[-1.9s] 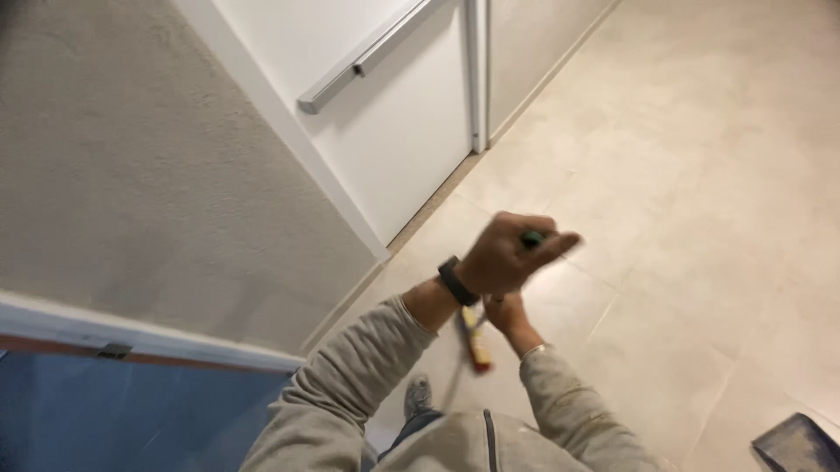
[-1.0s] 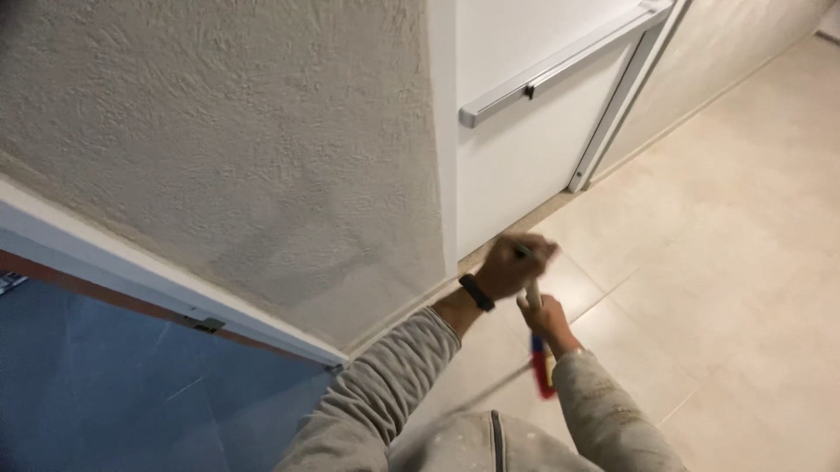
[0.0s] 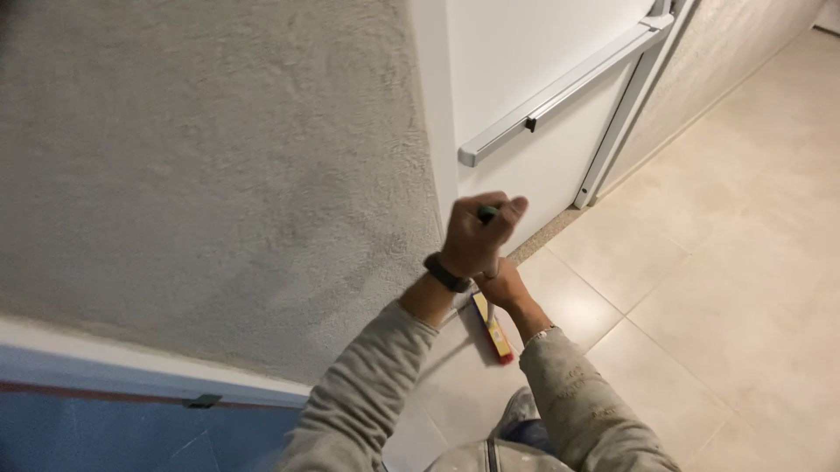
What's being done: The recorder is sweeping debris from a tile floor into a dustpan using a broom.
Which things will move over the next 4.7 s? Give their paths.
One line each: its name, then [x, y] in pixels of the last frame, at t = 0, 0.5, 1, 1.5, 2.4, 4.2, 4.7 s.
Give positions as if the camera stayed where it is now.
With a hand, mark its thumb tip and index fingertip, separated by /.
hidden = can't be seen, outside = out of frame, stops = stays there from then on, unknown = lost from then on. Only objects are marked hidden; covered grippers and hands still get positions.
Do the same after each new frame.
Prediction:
long-handled broom with red and blue bristles: [490, 312] [541, 197] [552, 146] [557, 195] [598, 286] outside outside
left hand: [521, 206]/[499, 236] [597, 107]/[560, 136] [576, 43]/[549, 66] [657, 124]/[619, 124] [625, 229]/[598, 235] outside outside/[787, 467]
right hand: [472, 268]/[476, 267] [513, 204]/[519, 213] [538, 167]/[536, 183] [579, 195]/[579, 203] [590, 293]/[589, 301] outside [707, 430]/[716, 435]

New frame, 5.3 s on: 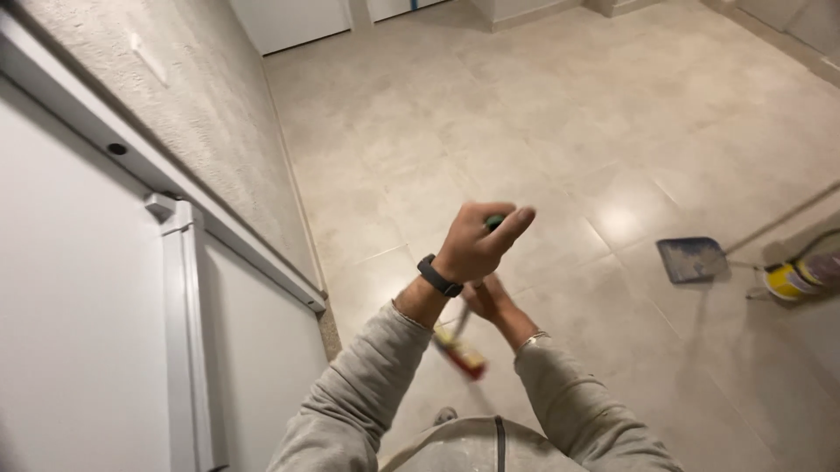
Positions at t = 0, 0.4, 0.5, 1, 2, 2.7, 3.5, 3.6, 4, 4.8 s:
long-handled broom with red and blue bristles: [465, 315] [388, 234] [356, 222] [331, 192] [422, 122] [551, 143] [597, 166] [607, 148] [571, 169] [568, 109]
left hand: [530, 218]/[503, 249] [370, 172]/[352, 202] [346, 144]/[329, 181] [292, 132]/[289, 162] [421, 49]/[406, 73] [507, 99]/[498, 123] [561, 133]/[549, 149] [574, 98]/[559, 119] [598, 95]/[572, 115] outside/[641, 4]
right hand: [456, 275]/[455, 272] [385, 235]/[395, 242] [354, 228]/[365, 235] [332, 205]/[346, 213] [410, 122]/[418, 148] [512, 159]/[520, 167] [557, 173]/[560, 180] [557, 163]/[558, 169] [566, 182]/[570, 177] [569, 110]/[567, 128]

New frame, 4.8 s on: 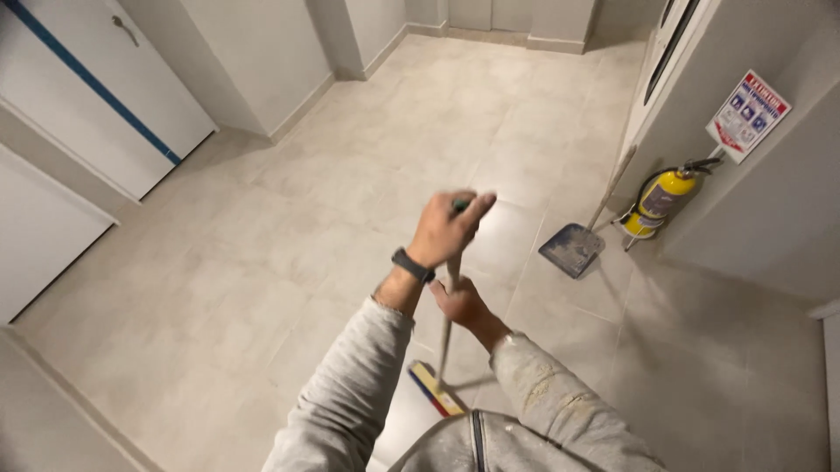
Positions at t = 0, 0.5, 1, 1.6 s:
long-handled broom with red and blue bristles: [449, 315] [478, 229] [488, 234] [466, 225]
left hand: [491, 199]/[472, 230] [474, 189]/[460, 215] [496, 166]/[480, 197] [471, 167]/[456, 197]
right hand: [435, 279]/[443, 295] [476, 231]/[475, 234] [489, 237]/[491, 233] [461, 235]/[459, 232]

